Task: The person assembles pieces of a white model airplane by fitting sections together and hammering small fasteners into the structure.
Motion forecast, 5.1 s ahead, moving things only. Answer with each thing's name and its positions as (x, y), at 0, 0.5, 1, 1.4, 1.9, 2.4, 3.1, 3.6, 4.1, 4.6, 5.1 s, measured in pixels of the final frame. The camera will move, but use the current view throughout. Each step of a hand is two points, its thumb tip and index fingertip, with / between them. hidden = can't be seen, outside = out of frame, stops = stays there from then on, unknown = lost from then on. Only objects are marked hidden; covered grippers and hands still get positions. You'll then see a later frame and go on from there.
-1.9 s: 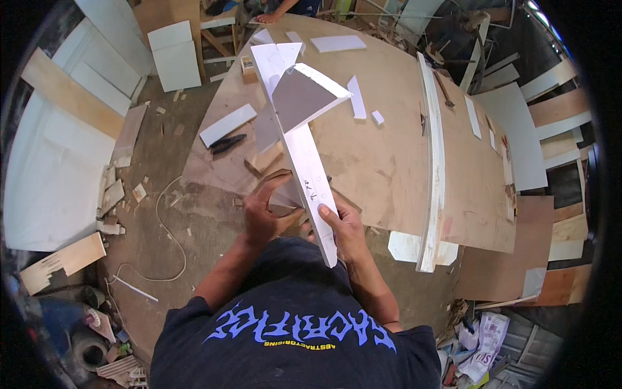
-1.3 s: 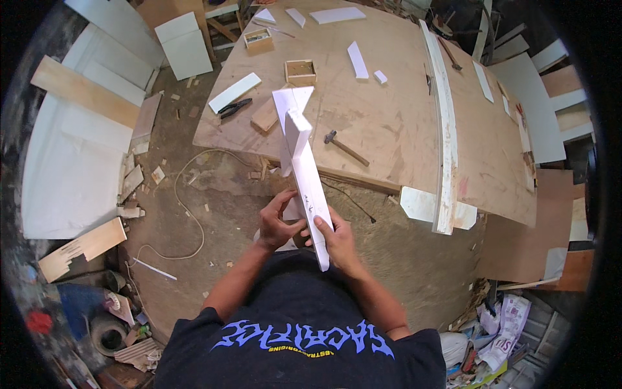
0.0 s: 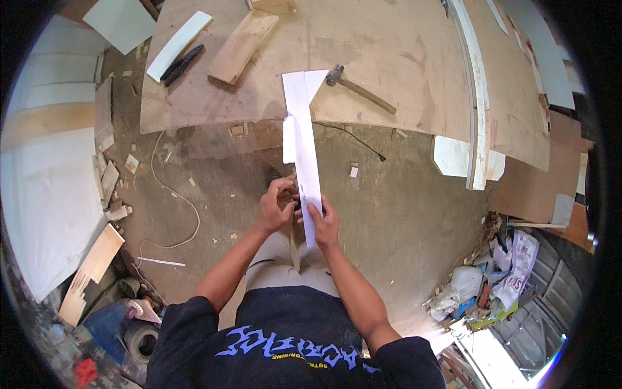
white model airplane: (304, 151) (297, 156) (289, 13) outside outside outside outside outside outside stops
small wooden-handled hammer: (361, 90) (361, 90) (361, 90) (361, 90) (361, 90) (361, 90) (361, 90) (361, 90) (375, 78) outside outside
left hand: (298, 202)/(290, 184) (300, 217)/(283, 207) (300, 117)/(255, 91) (293, 39)/(256, 20) (292, 39)/(263, 26) (281, 40)/(261, 21) outside outside outside outside outside
right hand: (309, 204)/(308, 193) (316, 224)/(311, 207) (330, 113)/(321, 82) (313, 6)/(301, 2) (311, 8)/(299, 11) (308, 11)/(300, 14) (304, 16)/(296, 14) (355, 46)/(356, 39) (378, 92)/(380, 88) (364, 12)/outside (360, 13)/outside

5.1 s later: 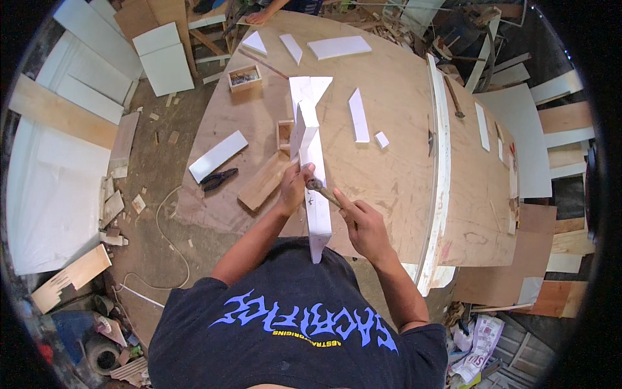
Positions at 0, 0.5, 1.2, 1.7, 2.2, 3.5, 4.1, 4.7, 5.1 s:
small wooden-handled hammer: (328, 194) (327, 196) (327, 195) (327, 195) (335, 206) (325, 217) stops
right hand: (344, 213)/(339, 189) (343, 213)/(337, 190) (344, 213)/(336, 188) (343, 214)/(334, 189) (349, 228)/(343, 202) (340, 239)/(334, 218) stops

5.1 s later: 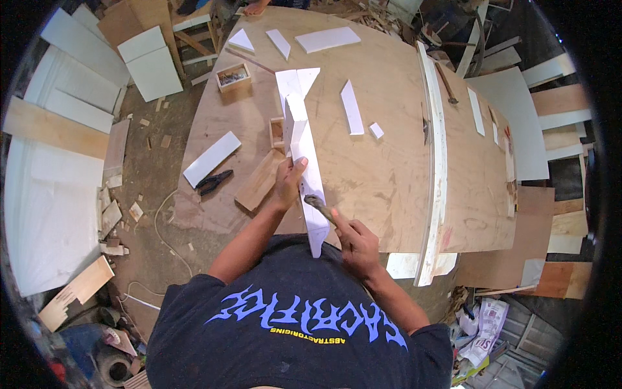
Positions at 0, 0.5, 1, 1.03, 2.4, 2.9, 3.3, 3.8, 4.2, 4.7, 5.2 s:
white model airplane: (303, 152) (303, 152) (292, 144) (290, 141) (263, 173) (216, 189) (239, 196) (276, 214) (299, 223) (304, 219) (330, 216)
small wooden-handled hammer: (326, 211) (324, 213) (358, 185) (355, 187) (348, 192) (348, 192) (348, 192) (348, 192) (348, 192) (348, 182) (370, 218)
left hand: (304, 159)/(309, 163) (302, 159)/(307, 162) (290, 148)/(299, 149) (287, 146)/(298, 148) (275, 188)/(264, 155) (251, 210)/(243, 181) (260, 221)/(260, 208) (262, 233)/(252, 210) (300, 231)/(299, 220) (304, 231)/(299, 222) (330, 224)/(329, 213)
right hand: (338, 233)/(332, 212) (336, 234)/(329, 212) (352, 200)/(362, 184) (349, 202)/(358, 185) (315, 233)/(293, 223) (294, 239)/(287, 223) (310, 234)/(303, 218) (342, 220)/(327, 208) (340, 201)/(330, 189) (342, 195)/(349, 183) (363, 228)/(366, 220)

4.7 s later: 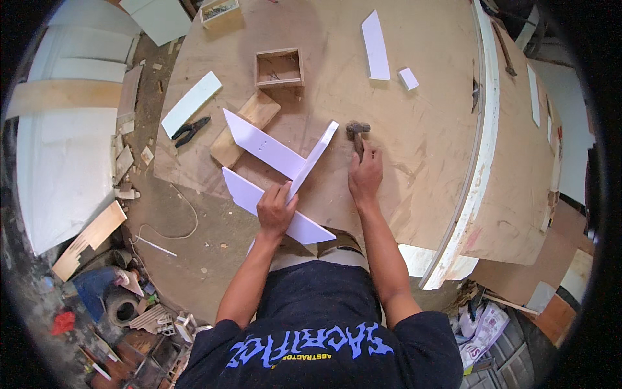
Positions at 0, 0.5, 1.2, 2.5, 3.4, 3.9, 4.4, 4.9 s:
white model airplane: (296, 182) (331, 183) (344, 174) (343, 176) (345, 174) (337, 180) (335, 180) (268, 160)
small wooden-handled hammer: (359, 142) (380, 198) (365, 193) (374, 194) (368, 192) (385, 201) (389, 190) hidden
left hand: (295, 197)/(290, 184) (328, 192)/(329, 178) (336, 181)/(347, 158) (337, 182)/(347, 159) (339, 183)/(349, 160) (332, 191)/(335, 167) (325, 194)/(325, 184) (266, 198)/(258, 186)
right hand: (353, 156)/(364, 142) (371, 206)/(377, 196) (358, 204)/(360, 189) (366, 201)/(370, 187) (366, 207)/(363, 191) (377, 212)/(384, 201) (377, 201)/(386, 188) (369, 146)/(383, 128)

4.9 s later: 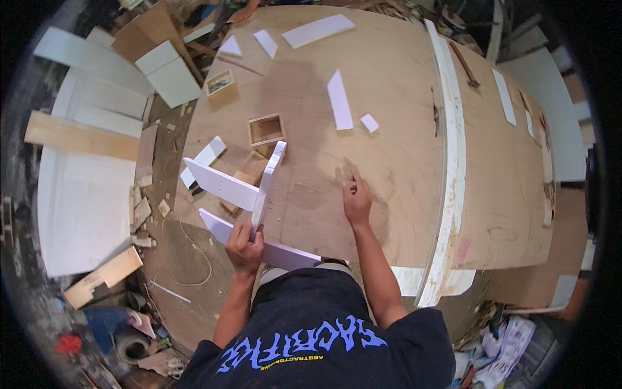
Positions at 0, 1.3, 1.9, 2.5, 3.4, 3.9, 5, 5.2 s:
white model airplane: (259, 201) (272, 201) (263, 204) (262, 197) (231, 217) (214, 231) (231, 250) (234, 251)
white pointed wing piece: (339, 101) (344, 182) (347, 192) (315, 198) (294, 209) (272, 240) (273, 288) (276, 281)
left hand: (259, 230)/(253, 220) (275, 213)/(268, 210) (265, 211)/(260, 206) (266, 207)/(259, 197) (237, 224)/(223, 208) (226, 247)/(211, 245) (229, 263)/(216, 249) (229, 265)/(214, 256)
right hand: (343, 186)/(353, 169) (336, 209)/(349, 188) (350, 191)/(327, 185) (317, 211)/(312, 185) (298, 233)/(286, 207) (295, 277)/(267, 257) (273, 322)/(268, 280) (269, 315)/(269, 271)

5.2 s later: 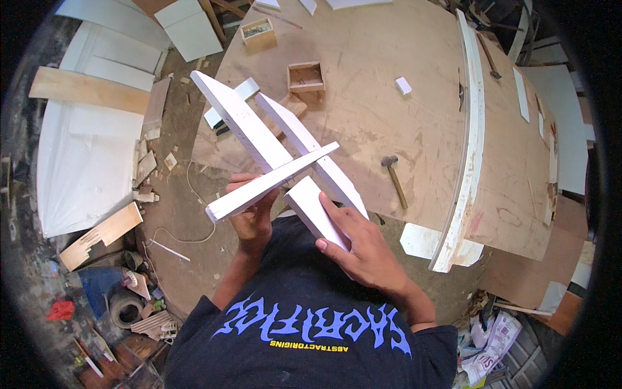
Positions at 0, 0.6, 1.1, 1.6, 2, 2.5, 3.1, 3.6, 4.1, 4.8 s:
white model airplane: (282, 175) (277, 178) (274, 177) (273, 172) (272, 168) (272, 156) (273, 137) (279, 99) (277, 87) (260, 92)
white pointed wing piece: (318, 216) (312, 217) (309, 216) (310, 210) (309, 205) (307, 193) (304, 173) (302, 130) (300, 127) (293, 149)
left hand: (274, 190)/(258, 180) (270, 198)/(250, 190) (270, 197)/(248, 192) (266, 189)/(249, 186) (267, 185)/(252, 180) (264, 176)/(249, 169) (262, 158)/(247, 148) (273, 119)/(255, 108) (273, 107)/(251, 92) (237, 116)/(236, 90)
right hand: (320, 245)/(324, 195) (314, 250)/(318, 198) (309, 250)/(316, 199) (309, 243)/(316, 192) (308, 237)/(315, 186) (306, 222)/(312, 174) (305, 201)/(308, 152) (295, 151)/(309, 107) (287, 144)/(307, 105) (282, 161)/(302, 119)

